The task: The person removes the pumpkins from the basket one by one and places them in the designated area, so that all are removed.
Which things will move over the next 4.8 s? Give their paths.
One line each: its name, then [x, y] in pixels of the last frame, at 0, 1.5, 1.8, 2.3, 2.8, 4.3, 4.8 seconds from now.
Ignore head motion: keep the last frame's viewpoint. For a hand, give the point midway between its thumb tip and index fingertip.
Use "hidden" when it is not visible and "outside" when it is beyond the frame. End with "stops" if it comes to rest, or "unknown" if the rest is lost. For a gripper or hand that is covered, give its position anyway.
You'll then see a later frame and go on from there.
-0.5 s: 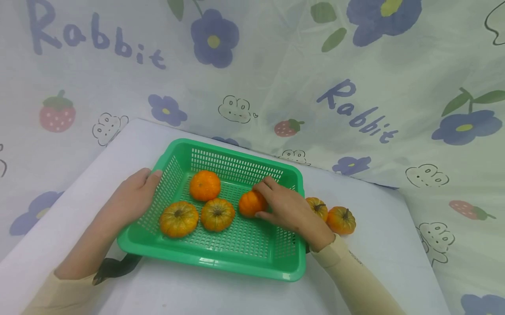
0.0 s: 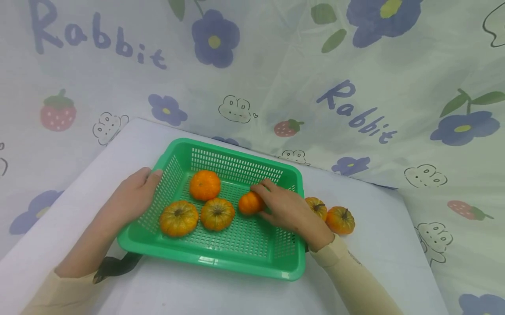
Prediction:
small orange pumpkin: [252, 204] [250, 215] [250, 217] [251, 219] [250, 220] [249, 217] [250, 211]

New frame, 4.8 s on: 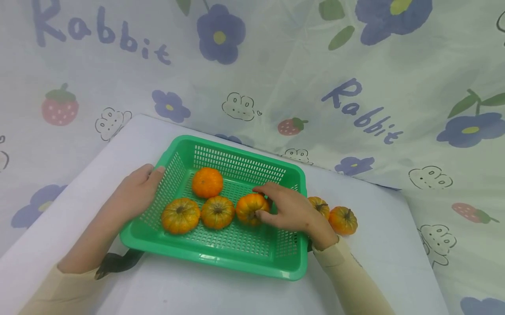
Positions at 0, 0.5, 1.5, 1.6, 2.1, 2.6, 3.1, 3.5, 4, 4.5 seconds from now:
small orange pumpkin: [252, 210] [254, 212] [255, 213] [255, 213] [256, 213] [257, 212] [258, 210] [260, 204] [285, 209] [311, 227]
right hand: [250, 204] [251, 209] [248, 204] [248, 205] [249, 208] [250, 208] [252, 204] [256, 199] [287, 203] [317, 219]

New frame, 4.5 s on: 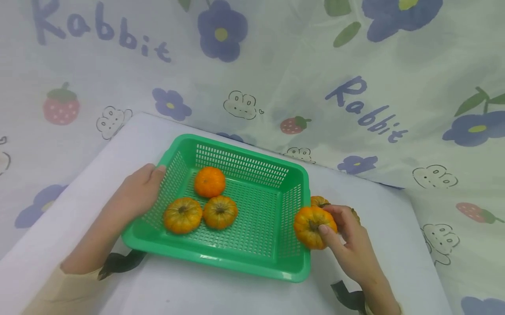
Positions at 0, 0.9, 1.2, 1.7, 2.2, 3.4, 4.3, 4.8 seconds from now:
small orange pumpkin: [315, 227] [355, 223] [376, 217] [388, 217] [384, 223] [374, 227] stops
right hand: [320, 220] [362, 223] [381, 217] [397, 215] [395, 226] [385, 228] [382, 229] [387, 229]

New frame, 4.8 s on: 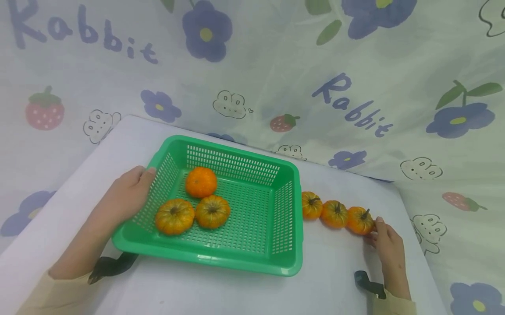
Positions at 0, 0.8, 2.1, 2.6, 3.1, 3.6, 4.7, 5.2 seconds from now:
right hand: [377, 222] [380, 216] [361, 185] [303, 167] [225, 180] [200, 181] [195, 182] [192, 183]

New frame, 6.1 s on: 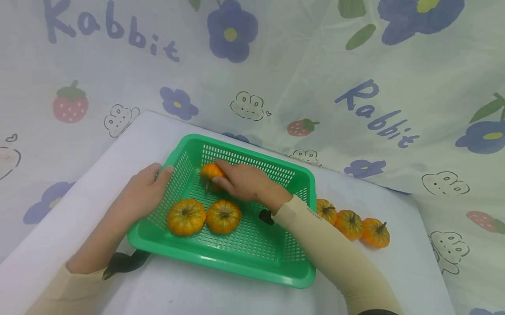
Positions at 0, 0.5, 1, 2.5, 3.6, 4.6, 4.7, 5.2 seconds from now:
small orange pumpkin: [213, 177] [214, 176] [214, 176] [214, 179] [213, 181] [218, 170] [218, 168] [233, 158]
right hand: [206, 173] [207, 173] [209, 177] [210, 179] [206, 178] [215, 162] [215, 160] [232, 150]

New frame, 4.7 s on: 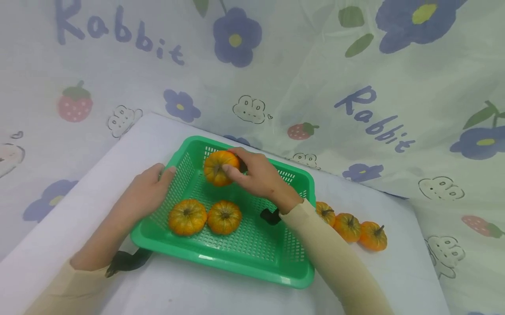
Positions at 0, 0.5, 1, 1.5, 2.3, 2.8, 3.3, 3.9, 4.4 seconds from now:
small orange pumpkin: [221, 168] [236, 159] [277, 176] [324, 204] [341, 232] [328, 244] [323, 247] stops
right hand: [218, 160] [235, 151] [282, 169] [333, 196] [350, 229] [332, 239] [327, 242] stops

